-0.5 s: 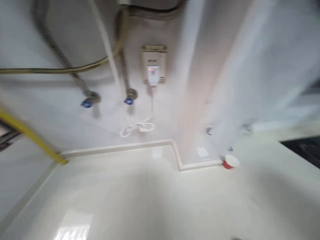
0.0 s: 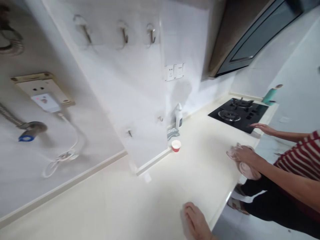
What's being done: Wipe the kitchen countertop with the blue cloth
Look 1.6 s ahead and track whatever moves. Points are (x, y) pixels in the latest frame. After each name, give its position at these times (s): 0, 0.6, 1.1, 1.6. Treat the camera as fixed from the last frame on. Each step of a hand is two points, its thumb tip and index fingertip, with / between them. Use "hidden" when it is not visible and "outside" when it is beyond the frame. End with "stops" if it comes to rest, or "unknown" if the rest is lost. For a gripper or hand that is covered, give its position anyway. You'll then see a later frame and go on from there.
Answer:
blue cloth: hidden (170, 204) (180, 204) (192, 201)
right hand: (188, 217)/(183, 216) (203, 199)/(199, 202) (178, 202)/(172, 189) (187, 202)/(180, 189)

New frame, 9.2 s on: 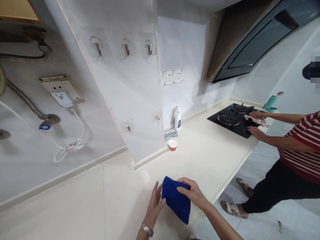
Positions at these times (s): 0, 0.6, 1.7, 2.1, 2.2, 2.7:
blue cloth: (177, 198) (167, 198) (164, 195) (169, 192) stops
left hand: (163, 199)/(158, 183) (149, 212)/(146, 207) (154, 199)/(157, 194) (167, 188)/(165, 178) (170, 194)/(168, 182) (170, 198)/(170, 185)
right hand: (177, 188)/(176, 186) (185, 196)/(178, 190) (177, 191)/(174, 191) (195, 198)/(188, 193) stops

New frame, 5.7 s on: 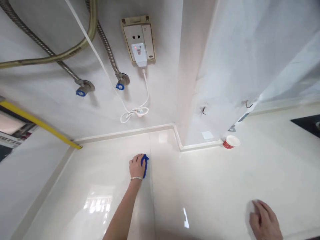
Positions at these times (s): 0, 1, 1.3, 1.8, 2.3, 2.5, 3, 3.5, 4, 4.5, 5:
blue cloth: (143, 165) (148, 139) (154, 152) (191, 230) (108, 202) (130, 179) (202, 191) outside outside outside outside
left hand: (143, 161)/(145, 156) (149, 135)/(148, 133) (155, 148)/(156, 145) (186, 228)/(192, 219) (109, 194)/(105, 191) (130, 173)/(128, 170) (203, 194)/(202, 185) outside outside outside/(153, 231) outside

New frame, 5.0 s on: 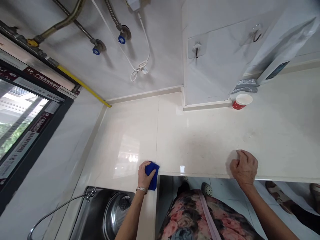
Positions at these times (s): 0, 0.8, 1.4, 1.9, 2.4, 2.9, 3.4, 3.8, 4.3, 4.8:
blue cloth: (151, 175) (151, 153) (150, 174) (152, 154) (154, 132) (156, 137) (156, 113) (156, 100) (156, 109) (165, 129)
left hand: (153, 169)/(151, 164) (152, 146)/(149, 143) (151, 167)/(151, 162) (153, 148)/(151, 145) (154, 127)/(152, 124) (155, 132)/(156, 128) (156, 109)/(156, 107) (156, 96)/(156, 94) (157, 105)/(157, 103) (167, 124)/(166, 122)

